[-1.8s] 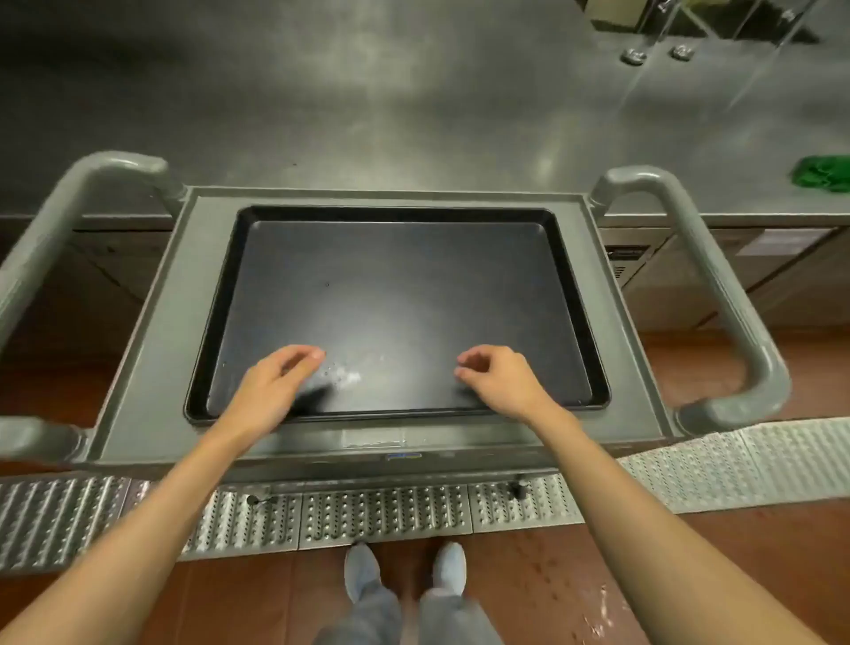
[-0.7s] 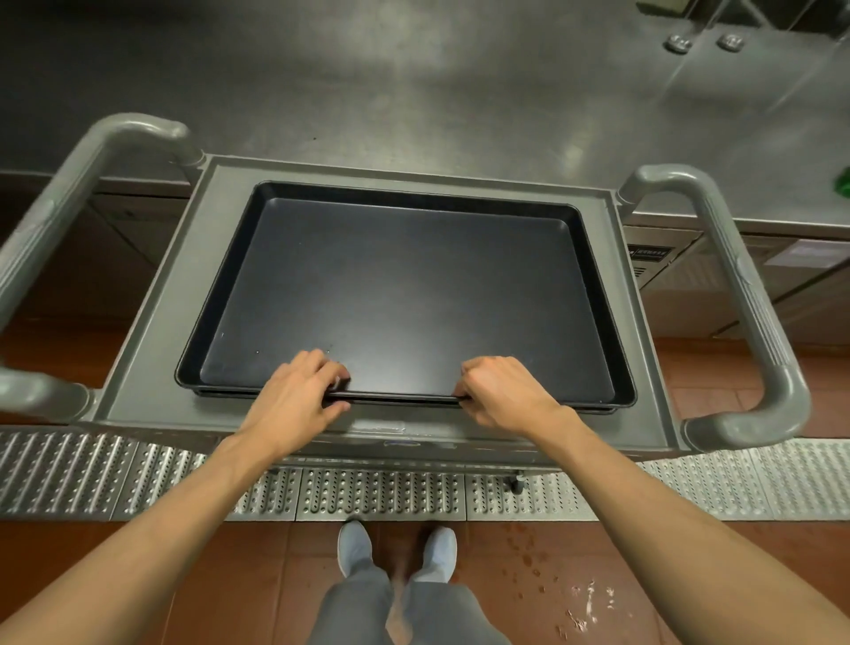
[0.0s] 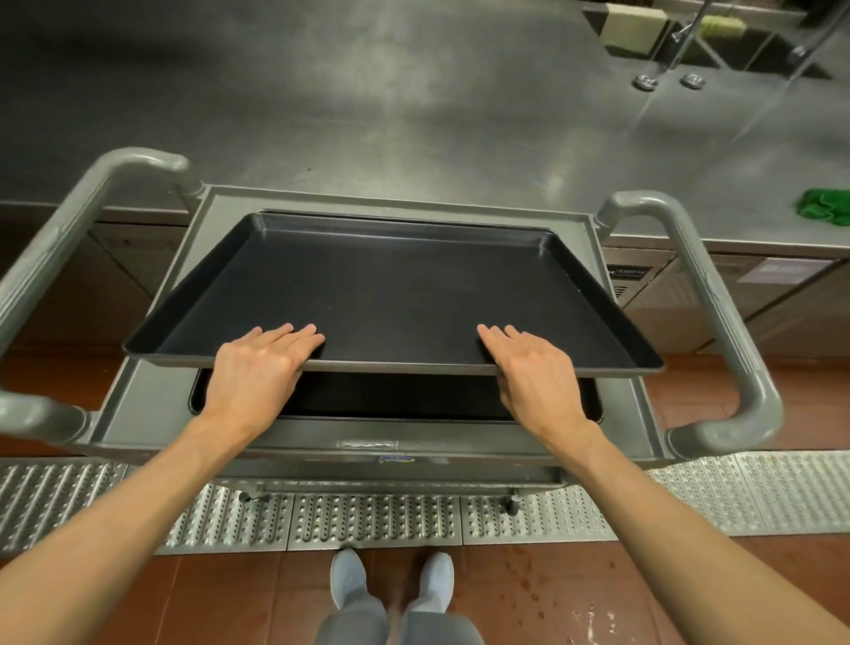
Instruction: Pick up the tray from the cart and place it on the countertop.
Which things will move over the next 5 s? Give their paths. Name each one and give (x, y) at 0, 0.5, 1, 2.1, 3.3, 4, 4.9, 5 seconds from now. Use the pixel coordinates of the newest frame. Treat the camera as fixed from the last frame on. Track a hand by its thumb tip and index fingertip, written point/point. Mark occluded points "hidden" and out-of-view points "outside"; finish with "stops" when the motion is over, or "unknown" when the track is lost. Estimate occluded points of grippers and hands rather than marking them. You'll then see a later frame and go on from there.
black baking tray: (398, 290) (381, 223) (194, 137) outside outside outside outside (87, 134)
left hand: (286, 369)/(309, 339) (247, 310)/(268, 277) (25, 281)/(40, 252) outside outside outside outside outside
right hand: (515, 382)/(492, 335) (523, 310)/(497, 270) (415, 204)/(371, 169) outside outside outside outside/(11, 163) outside/(2, 152)

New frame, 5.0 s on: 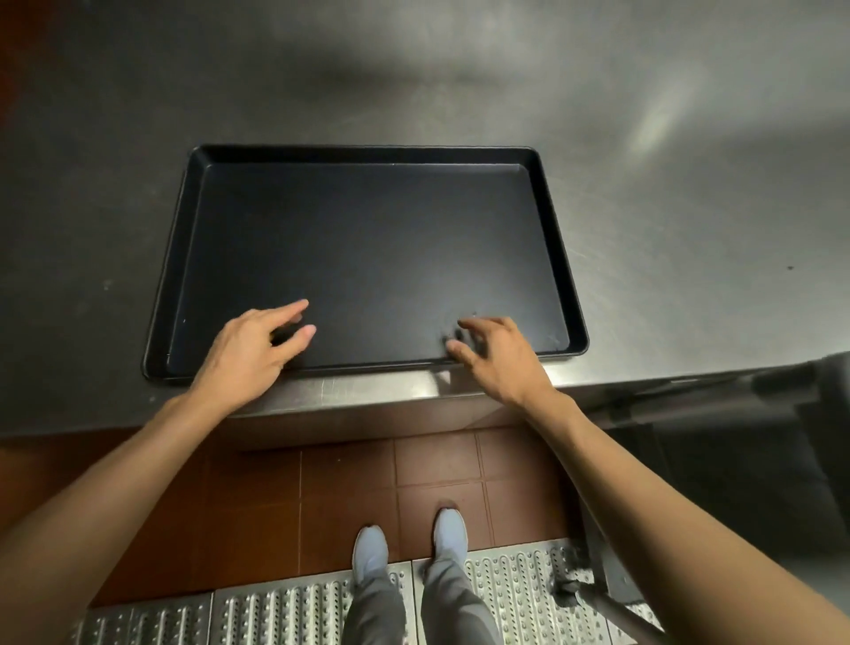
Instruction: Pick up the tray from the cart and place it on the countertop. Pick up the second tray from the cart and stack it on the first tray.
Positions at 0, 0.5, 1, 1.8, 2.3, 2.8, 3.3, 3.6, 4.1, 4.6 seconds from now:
left hand: (310, 332)/(307, 301) (778, 242)/(783, 225) unknown
right hand: (449, 338)/(461, 317) outside unknown

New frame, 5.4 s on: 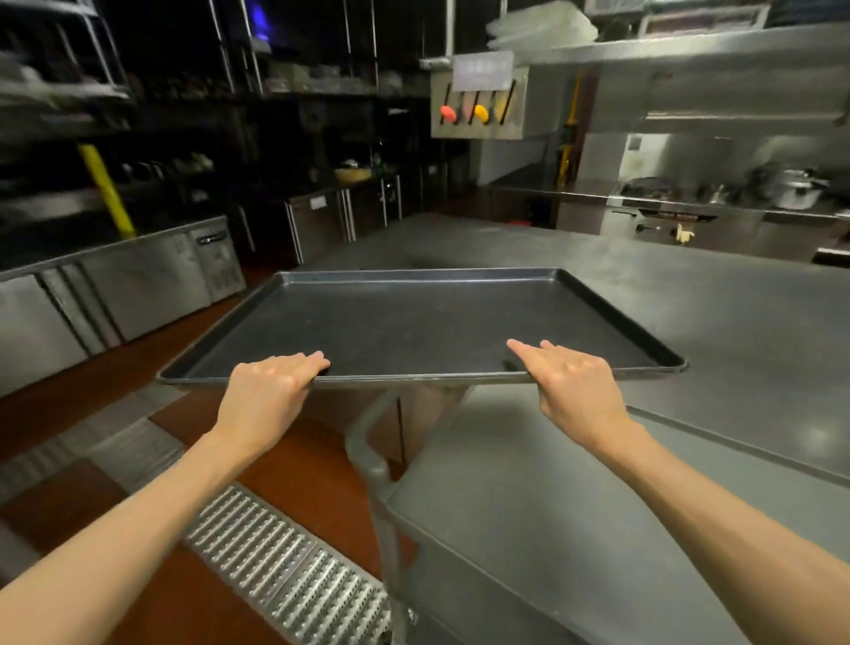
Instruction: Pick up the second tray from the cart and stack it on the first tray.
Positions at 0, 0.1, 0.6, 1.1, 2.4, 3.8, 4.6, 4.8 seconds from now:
black baking tray: (420, 323) (380, 315) (292, 303) (278, 294) (367, 265) (372, 291) (354, 271) (354, 271)
left hand: (300, 378)/(318, 361) (254, 378)/(271, 356) (171, 355)/(188, 335) (185, 324)/(198, 308) (319, 268)/(327, 262) (320, 316)/(333, 305) (333, 272)/(336, 273) (338, 244)/(342, 247)
right hand: (561, 393)/(521, 350) (510, 372)/(474, 335) (383, 331)/(355, 305) (335, 315)/(316, 293) (384, 291)/(381, 277) (382, 338)/(387, 327) (375, 289)/(384, 297) (374, 258)/(381, 267)

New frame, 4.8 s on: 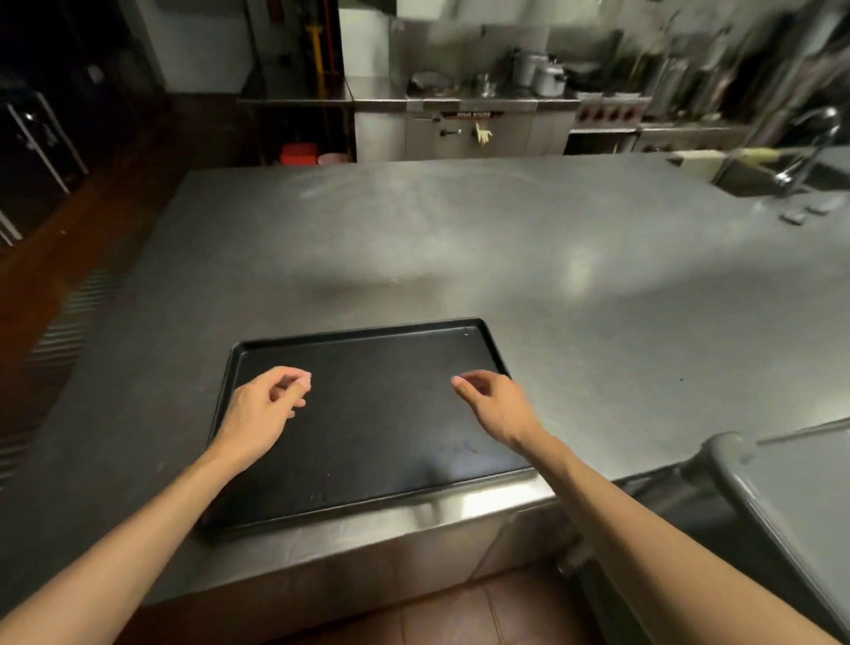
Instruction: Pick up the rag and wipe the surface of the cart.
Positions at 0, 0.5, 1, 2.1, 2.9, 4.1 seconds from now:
left hand: (303, 380)/(311, 377) (397, 248)/(425, 248) outside unknown
right hand: (451, 380)/(455, 384) (697, 278)/(639, 270) unknown

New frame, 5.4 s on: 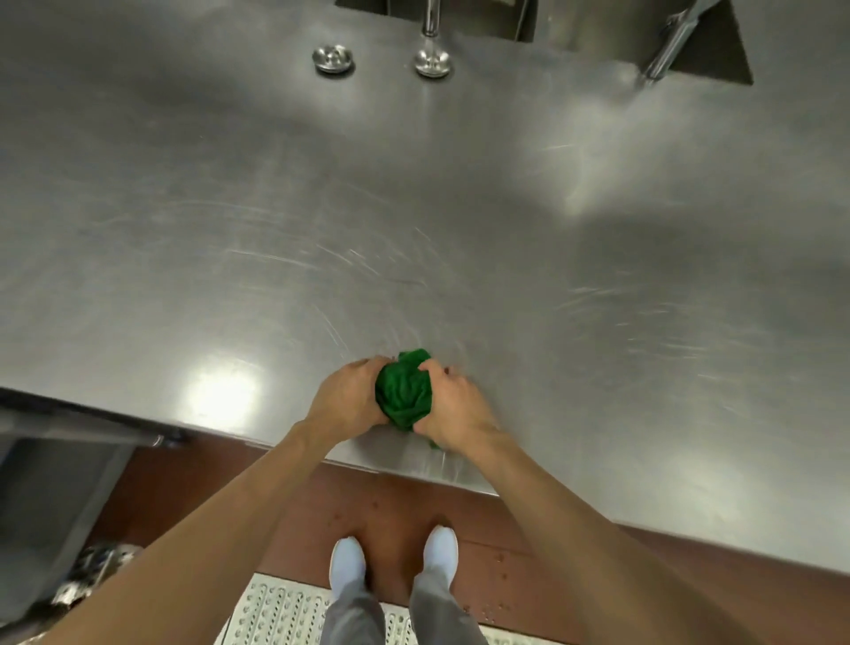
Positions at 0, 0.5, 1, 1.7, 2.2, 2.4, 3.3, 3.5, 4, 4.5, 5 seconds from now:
green rag: (404, 390) (130, 247) hidden hidden hidden hidden outside outside outside outside outside
left hand: (399, 411)/(393, 369) (116, 306)/(92, 225) unknown
right hand: (416, 423)/(422, 370) (164, 296)/(131, 198) unknown

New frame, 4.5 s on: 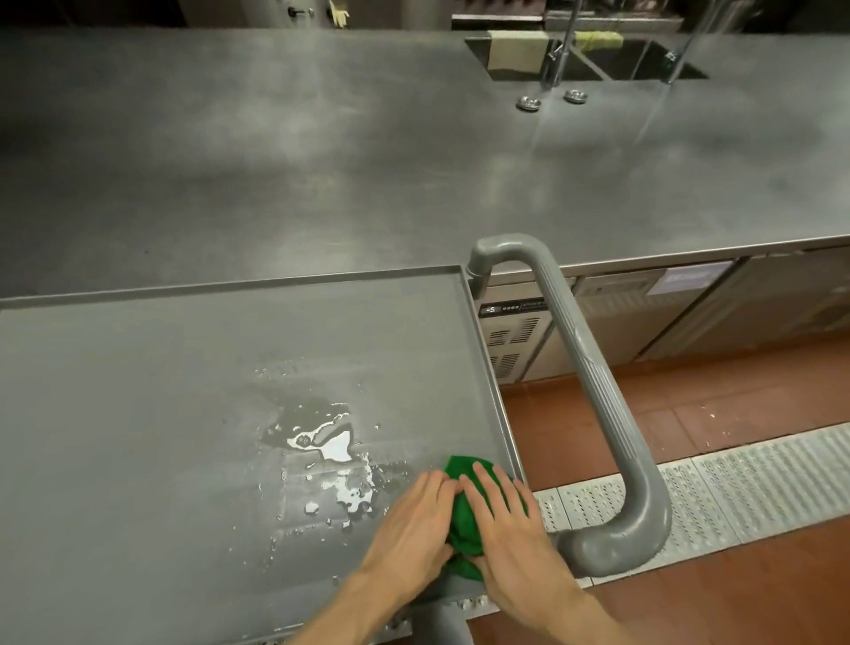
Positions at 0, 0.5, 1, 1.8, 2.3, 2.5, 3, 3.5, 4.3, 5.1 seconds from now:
green rag: (466, 508) (450, 439) (420, 303) (386, 283) (172, 306) (86, 319) outside outside outside (56, 627)
left hand: (449, 536)/(462, 475) (420, 464)/(450, 412) (393, 313)/(421, 273) (359, 268)/(376, 272) (132, 301)/(165, 294) (45, 317)/(76, 307) outside outside outside (66, 638)/outside
right hand: (477, 584)/(472, 498) (453, 502)/(458, 429) (421, 329)/(429, 289) (381, 298)/(394, 269) (175, 325)/(192, 290) (88, 337)/(107, 300) outside outside outside (72, 635)/(25, 622)

